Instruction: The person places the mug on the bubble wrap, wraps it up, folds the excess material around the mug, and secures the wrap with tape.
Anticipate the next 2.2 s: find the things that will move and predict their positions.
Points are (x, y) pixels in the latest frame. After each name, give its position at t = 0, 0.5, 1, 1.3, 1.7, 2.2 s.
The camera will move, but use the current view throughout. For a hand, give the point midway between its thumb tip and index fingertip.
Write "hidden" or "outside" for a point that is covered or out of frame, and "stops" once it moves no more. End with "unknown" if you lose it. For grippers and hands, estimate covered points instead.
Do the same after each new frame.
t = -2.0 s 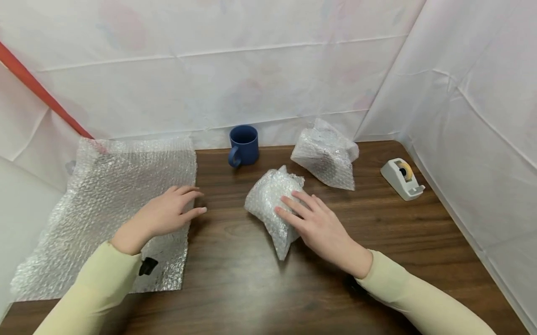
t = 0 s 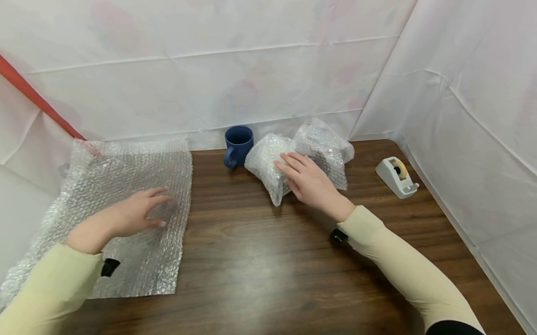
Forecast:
bubble wrap sheet: (113, 219) (123, 217) (160, 228) (177, 226) (198, 233) (223, 246)
left hand: (160, 212) (119, 220) (162, 228) (177, 231) (193, 238) (206, 244)
right hand: (275, 172) (318, 183) (323, 191) (296, 208) (268, 230) (277, 231)

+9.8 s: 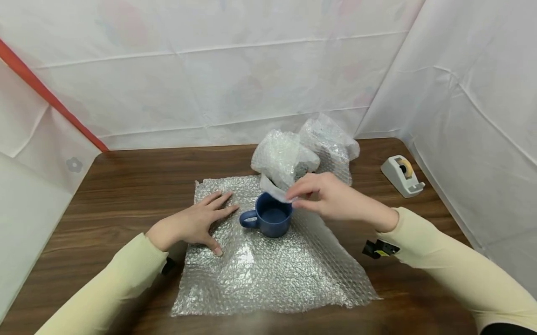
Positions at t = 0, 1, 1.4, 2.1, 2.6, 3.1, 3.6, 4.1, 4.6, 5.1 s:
bubble wrap sheet: (268, 248) (265, 245) (269, 241) (279, 229) (280, 230) (278, 230) (278, 230) (280, 227) (289, 237) (289, 238)
left hand: (222, 230) (196, 271) (203, 236) (258, 197) (252, 186) unknown
right hand: (283, 204) (285, 211) (284, 214) (287, 201) (285, 214) (283, 218) (283, 219) (282, 220) (282, 218) (289, 213)

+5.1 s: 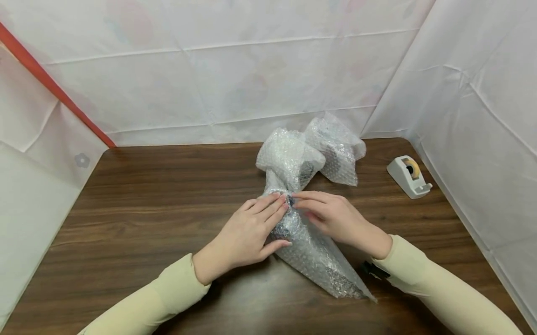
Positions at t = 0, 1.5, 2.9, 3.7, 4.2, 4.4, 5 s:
bubble wrap sheet: (294, 237) (297, 235) (277, 220) (274, 220) (272, 224) (271, 223) (266, 221)
left hand: (282, 225) (269, 223) (261, 207) (265, 230) (266, 236) (261, 233) (252, 224)
right hand: (294, 213) (330, 236) (275, 194) (276, 207) (284, 214) (317, 202) (417, 177)

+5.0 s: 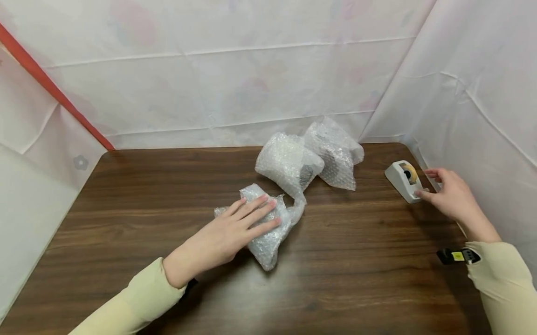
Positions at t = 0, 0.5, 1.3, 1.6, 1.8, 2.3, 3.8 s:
piece of clear tape: hidden hidden (423, 179) (427, 190) (426, 195) (416, 196) (281, 203)
right hand: (414, 182) (412, 183) (426, 180) (429, 192) (425, 200) (405, 201) (279, 209)

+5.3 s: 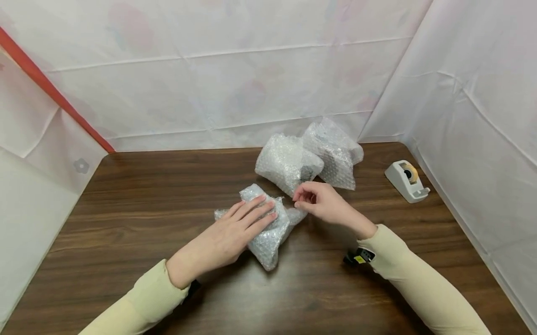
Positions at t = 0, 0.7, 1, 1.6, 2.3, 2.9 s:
bubble wrap sheet: (263, 224) (246, 215) (241, 213) (235, 199) (226, 175) (224, 165)
left hand: (251, 225) (261, 241) (242, 235) (230, 212) (225, 184) (223, 176)
right hand: (288, 205) (265, 247) (252, 257) (284, 224) (283, 204) (274, 199)

